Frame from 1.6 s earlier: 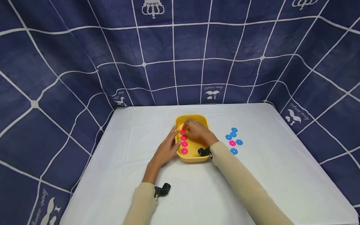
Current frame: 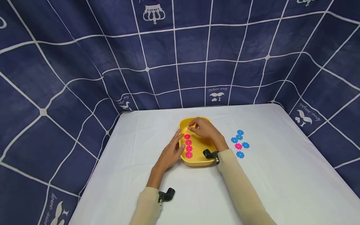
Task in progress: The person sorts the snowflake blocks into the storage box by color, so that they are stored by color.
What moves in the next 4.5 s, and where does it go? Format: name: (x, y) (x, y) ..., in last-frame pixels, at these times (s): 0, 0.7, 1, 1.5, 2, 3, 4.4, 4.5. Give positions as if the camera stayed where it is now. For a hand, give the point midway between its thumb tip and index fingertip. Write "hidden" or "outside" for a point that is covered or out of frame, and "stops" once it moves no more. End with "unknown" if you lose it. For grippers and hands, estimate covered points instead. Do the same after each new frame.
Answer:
right hand: (187, 129) (188, 126) (193, 124) (210, 121) (233, 119) (241, 145) (235, 144) (235, 144)

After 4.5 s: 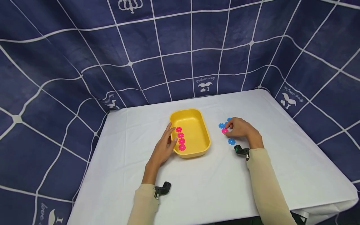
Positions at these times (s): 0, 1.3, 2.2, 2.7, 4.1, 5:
pink snowflake block: (224, 131) (200, 110) (180, 118) (179, 121) (177, 124) (177, 125)
right hand: (225, 133) (200, 112) (180, 120) (179, 123) stops

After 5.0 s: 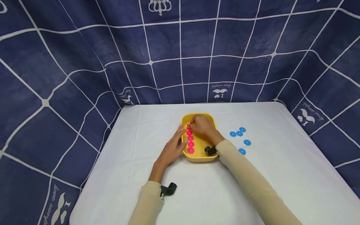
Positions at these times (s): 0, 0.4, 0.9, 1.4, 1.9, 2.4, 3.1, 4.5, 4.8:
right hand: (188, 126) (190, 122) (194, 117) (193, 117) (207, 111) (227, 107) (247, 107) (247, 126) (246, 129)

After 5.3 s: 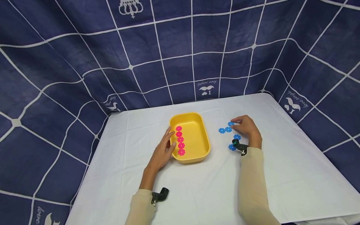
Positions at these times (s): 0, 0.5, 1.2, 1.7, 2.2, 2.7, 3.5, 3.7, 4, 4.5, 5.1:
blue snowflake block: (231, 124) (230, 123) (231, 118) (232, 112) (228, 107) (223, 105) (202, 105) (196, 106) (187, 109) (184, 116) (183, 121)
right hand: (232, 125) (230, 124) (232, 120) (233, 112) (228, 108) (223, 106) (203, 105) (196, 107) (186, 111) (183, 117) (182, 123)

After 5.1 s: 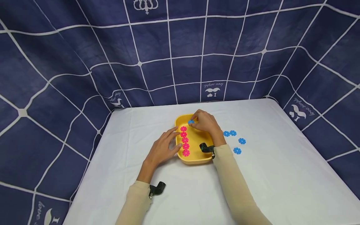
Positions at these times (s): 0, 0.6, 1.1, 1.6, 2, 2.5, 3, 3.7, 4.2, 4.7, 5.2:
right hand: (189, 123) (187, 126) (187, 128) (188, 128) (187, 127) (187, 125) (188, 123) (193, 116) (200, 114) (212, 113) (225, 113)

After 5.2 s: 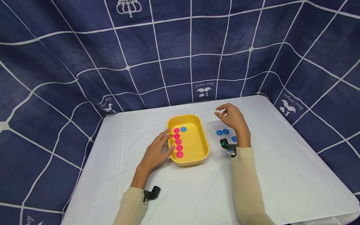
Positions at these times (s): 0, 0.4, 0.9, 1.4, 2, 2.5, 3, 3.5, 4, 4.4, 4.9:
blue snowflake block: (219, 133) (219, 133) (219, 133) (219, 133) (218, 130) (217, 128) (217, 122) (217, 120) (215, 118) (207, 119) (195, 121)
right hand: (216, 112) (222, 114) (220, 121) (219, 131) (218, 131) (218, 129) (217, 124) (217, 122) (216, 120) (206, 120) (194, 123)

